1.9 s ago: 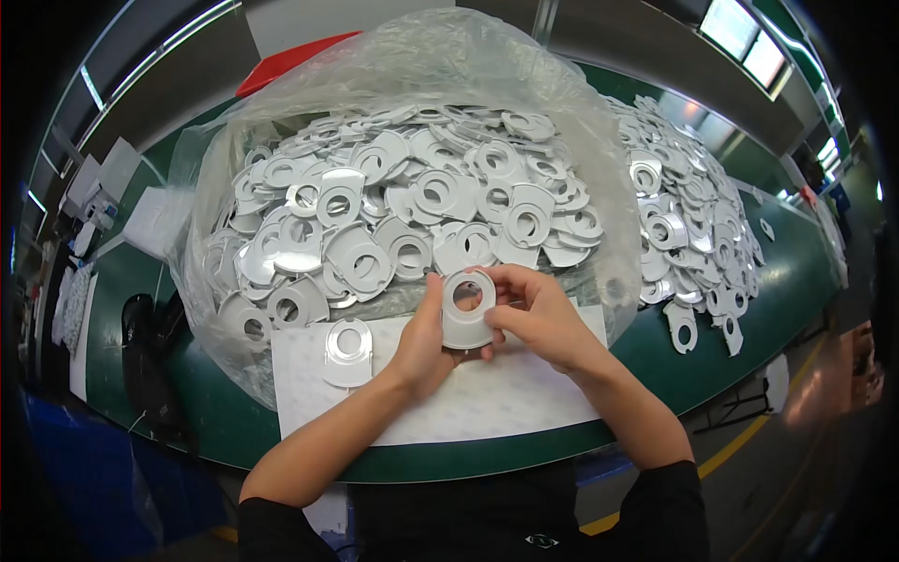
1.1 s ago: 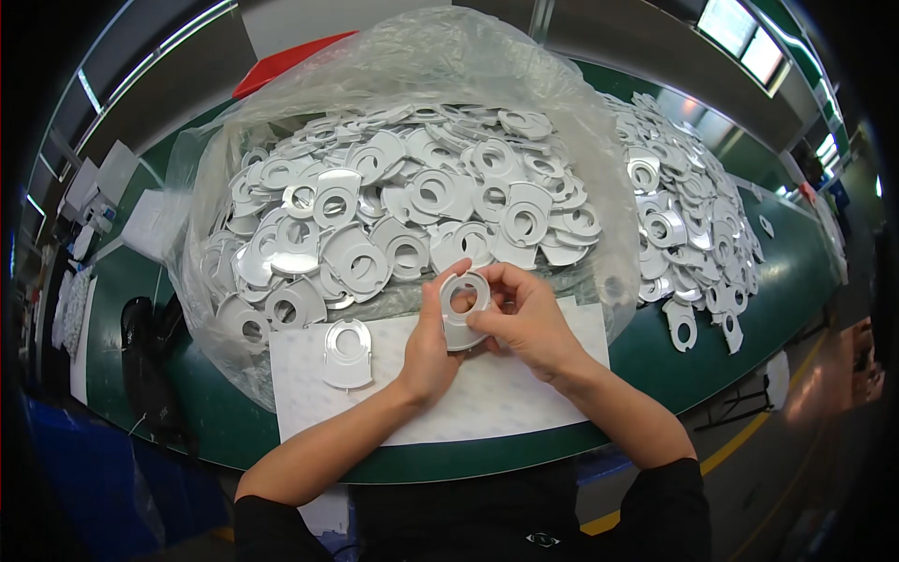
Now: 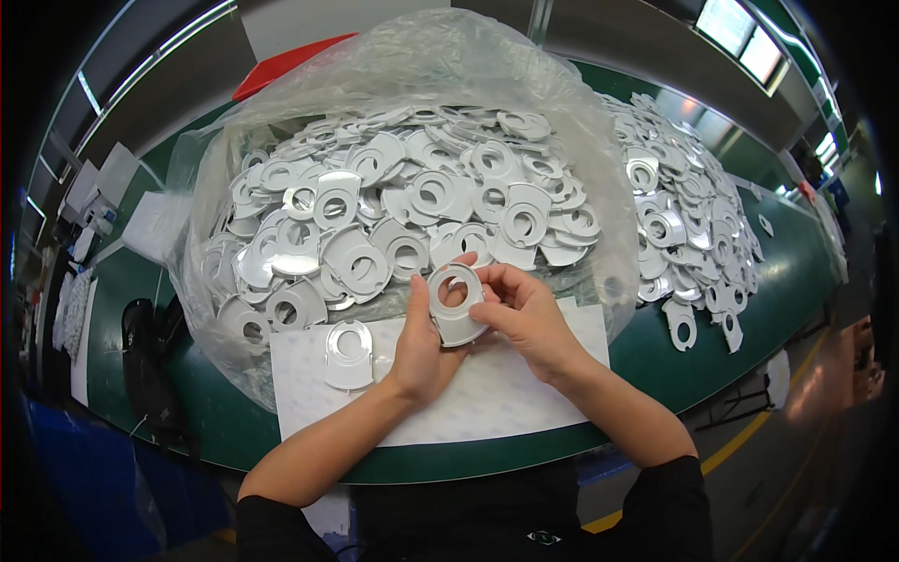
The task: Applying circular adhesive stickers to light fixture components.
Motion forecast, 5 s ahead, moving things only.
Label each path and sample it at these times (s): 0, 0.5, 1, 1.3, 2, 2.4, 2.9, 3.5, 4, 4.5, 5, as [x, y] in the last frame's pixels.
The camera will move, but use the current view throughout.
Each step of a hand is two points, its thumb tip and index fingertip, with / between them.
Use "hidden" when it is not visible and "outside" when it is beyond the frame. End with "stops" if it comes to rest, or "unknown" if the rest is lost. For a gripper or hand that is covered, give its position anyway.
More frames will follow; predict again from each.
white plastic fixture plate: [348, 354] [348, 354] [357, 353] [372, 333] [414, 276] [417, 276] [422, 278] [449, 300] stops
clear ring sticker: hidden hidden hidden hidden hidden [451, 331] [451, 312] [450, 287] stops
left hand: [410, 273]/[473, 258] [418, 259]/[460, 253] [377, 376]/[337, 337] [367, 360]/[344, 309] [373, 262]/[422, 257] [376, 263]/[426, 255] [382, 264]/[435, 255] [409, 268]/[479, 284] [409, 268]/[479, 288] [453, 295]/[476, 296] [446, 298]/[472, 289]
right hand: [473, 313]/[468, 283] [495, 280]/[490, 274] [652, 190]/[652, 169] [461, 388]/[450, 357] [475, 359]/[478, 327] [476, 357]/[476, 332] [477, 377]/[472, 374] [475, 289]/[486, 270] [475, 288]/[485, 269] [472, 293]/[482, 278] [500, 283]/[484, 260]

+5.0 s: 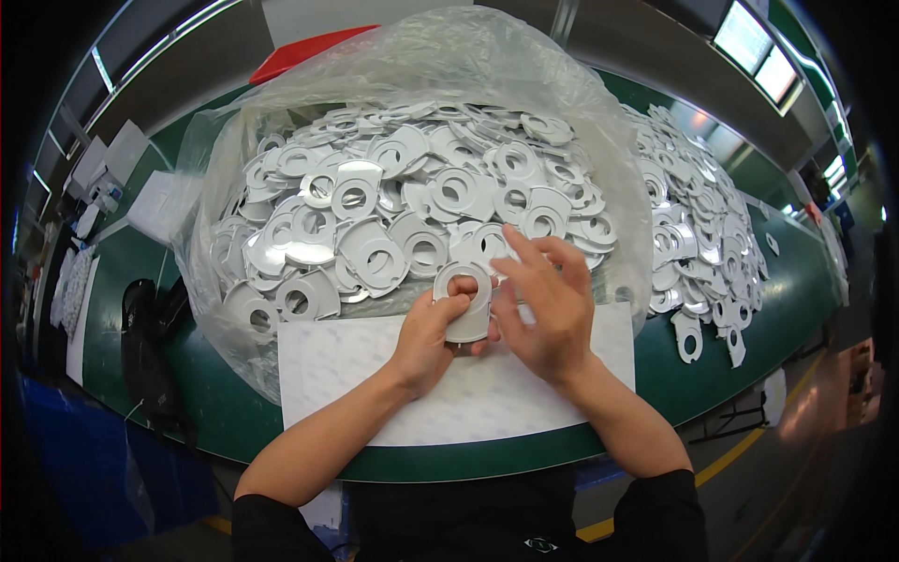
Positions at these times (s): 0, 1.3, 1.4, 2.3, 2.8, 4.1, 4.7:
white plastic fixture plate: [464, 301] [483, 320] [480, 320] hidden hidden hidden hidden
white plastic fixture plate: [355, 191] [355, 191] [355, 191] [355, 191] [430, 274] [461, 312] [463, 311]
white sticker backing sheet: [458, 382] [458, 382] [458, 382] [458, 382] [490, 375] stops
clear ring sticker: [462, 288] [489, 305] [486, 304] hidden hidden hidden hidden
clear ring sticker: hidden hidden hidden hidden hidden [495, 263] [470, 293]
left hand: [463, 297]/[489, 289] [436, 255]/[503, 318] [435, 253]/[503, 316] [392, 283]/[399, 230] [395, 236]/[460, 248] [444, 268]/[493, 296] [418, 259]/[491, 295]
right hand: [519, 284]/[507, 261] [501, 318]/[527, 301] [507, 309]/[523, 297] [468, 376]/[459, 351] [467, 396]/[461, 363] [512, 273]/[521, 253] [494, 292]/[500, 273]

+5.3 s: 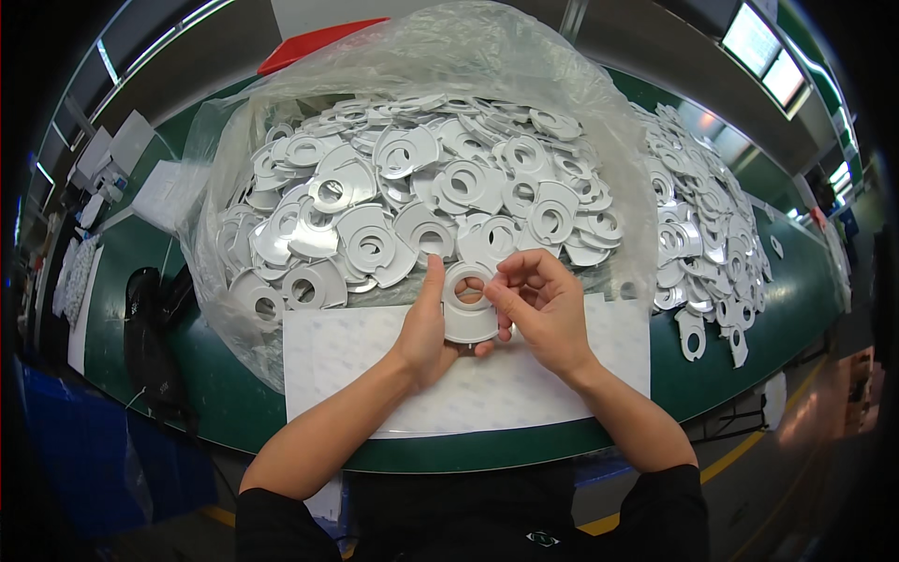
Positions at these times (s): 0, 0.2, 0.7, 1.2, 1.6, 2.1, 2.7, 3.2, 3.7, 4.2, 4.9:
white plastic fixture plate: [471, 302] [470, 302] [469, 302] [464, 290] [472, 301] [483, 315] [479, 310] [567, 234] hidden hidden hidden
white plastic fixture plate: [426, 235] [426, 235] [426, 235] [426, 235] [426, 235] [426, 235] [426, 235] [426, 235] [434, 242] [478, 288] [486, 298]
clear ring sticker: [471, 288] [470, 288] [468, 288] [463, 276] [472, 286] [485, 300] [481, 295] hidden hidden hidden hidden
left hand: [430, 251]/[502, 285] [430, 251]/[502, 285] [428, 252]/[497, 285] [418, 254]/[477, 269] [426, 255]/[501, 284] [442, 267]/[514, 315] [430, 251]/[502, 303] [439, 244]/[495, 263] [414, 247]/[430, 220] [446, 245]/[480, 266] [448, 260]/[507, 278]
right hand: [493, 291]/[500, 273] [492, 291]/[500, 273] [490, 296]/[496, 280] [501, 315]/[484, 272] [503, 288]/[494, 276] [496, 286]/[511, 304] [498, 305]/[524, 305] [617, 223]/[607, 234] [516, 377]/[509, 350] [508, 414]/[508, 394] [540, 275]/[539, 277]

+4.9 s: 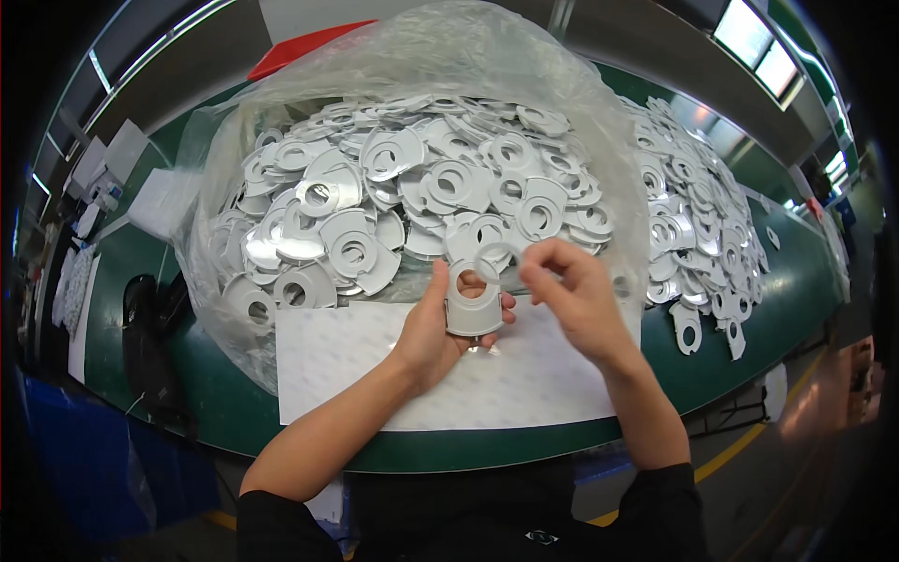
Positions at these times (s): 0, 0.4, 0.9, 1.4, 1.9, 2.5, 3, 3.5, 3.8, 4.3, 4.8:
white plastic fixture plate: [473, 296] [472, 297] [472, 298] [472, 299] [472, 299] [470, 299] [481, 314] [477, 315] [493, 293] hidden hidden
white plastic fixture plate: [350, 244] [350, 244] [350, 244] [350, 244] [350, 244] [350, 244] [350, 244] [350, 244] [342, 249] [334, 254] [431, 300]
clear ring sticker: [497, 263] [471, 284] [472, 284] [471, 285] [470, 286] [469, 285] [483, 300] [480, 300] [504, 275] hidden hidden
left hand: [435, 260]/[495, 276] [434, 259]/[496, 282] [434, 259]/[498, 282] [434, 259]/[496, 284] [432, 260]/[490, 286] [430, 257]/[493, 282] [446, 269]/[509, 310] [440, 258]/[494, 310] [432, 247]/[491, 273] [343, 249]/[362, 223] [437, 262]/[440, 285]
right hand: [526, 273]/[525, 274] [492, 287]/[494, 289] [492, 286]/[495, 288] [492, 287]/[494, 287] [490, 288]/[494, 287] [497, 281]/[492, 273] [488, 285]/[513, 289] [501, 293]/[517, 293] [540, 253]/[538, 258] [498, 331]/[489, 307] [468, 409]/[466, 388]

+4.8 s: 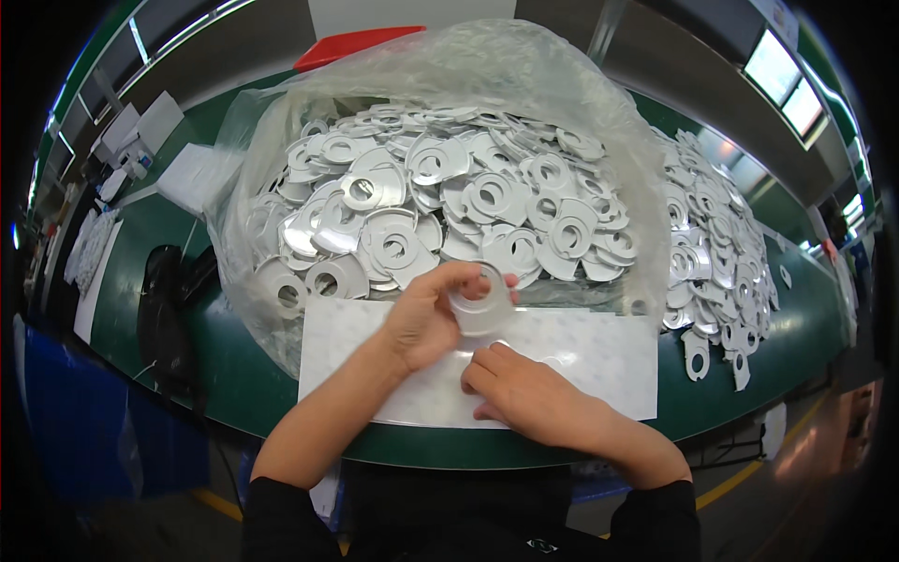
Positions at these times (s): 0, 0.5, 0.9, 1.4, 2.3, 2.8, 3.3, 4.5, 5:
white plastic fixture plate: [479, 298] [501, 296] [505, 300] [504, 301] [504, 301] [501, 301] [510, 315] hidden hidden
white plastic fixture plate: [395, 244] [395, 244] [395, 244] [395, 244] [395, 244] [395, 244] [395, 244] [395, 244] [407, 228]
clear ring sticker: hidden [474, 413] [513, 284] [505, 288] [503, 289] [500, 289] [512, 302] hidden hidden
left hand: [477, 266]/[477, 288] [465, 261]/[515, 280] [473, 265]/[525, 288] [472, 266]/[525, 291] [469, 266]/[519, 292] [467, 266]/[520, 288] [477, 272]/[534, 308] [468, 270]/[461, 243] [437, 271]/[422, 214]
right hand: [486, 411]/[488, 390] [511, 425]/[506, 413] [542, 284]/[551, 280] [529, 290]/[536, 285] [527, 296]/[534, 289] [542, 284]/[547, 267] [528, 287]/[535, 301] [690, 227]/[676, 216] [489, 351]/[494, 322]

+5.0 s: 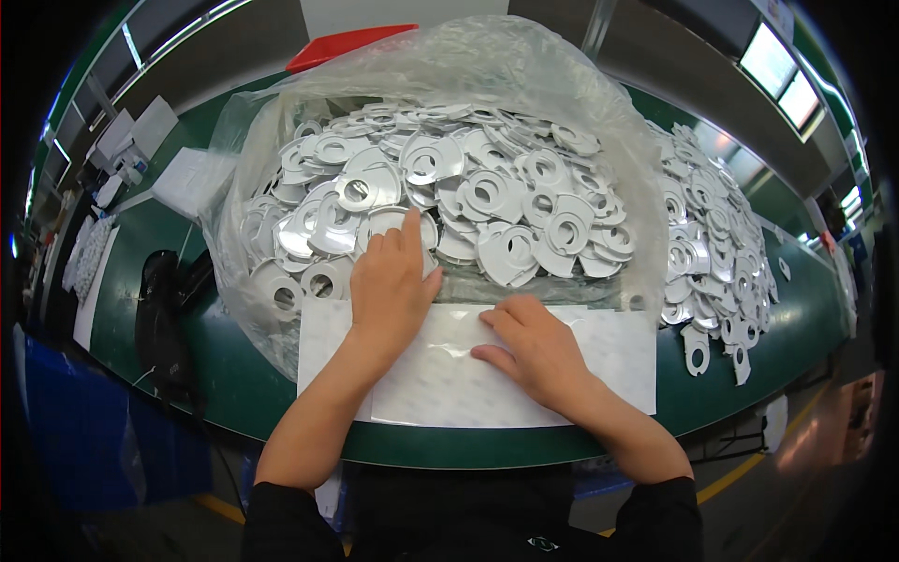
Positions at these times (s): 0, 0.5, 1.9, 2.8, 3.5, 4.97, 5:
white plastic fixture plate: [398, 229] [474, 282] [459, 271] [482, 289] [481, 290] [499, 303] [499, 304]
white sticker backing sheet: [508, 367] [525, 374] stops
clear ring sticker: hidden hidden [485, 323] [482, 278] [479, 278] [497, 294] [497, 294]
left hand: [431, 270]/[413, 214] [464, 263]/[475, 266] [421, 248]/[466, 255] [445, 253]/[507, 279] [469, 265]/[500, 283] [472, 268]/[514, 286] [466, 265]/[516, 286]
right hand: [485, 350]/[489, 321] [493, 356]/[500, 320] [496, 361]/[500, 346] [505, 279]/[507, 283] [501, 281]/[504, 285] [507, 276]/[517, 287] [505, 276]/[519, 288]

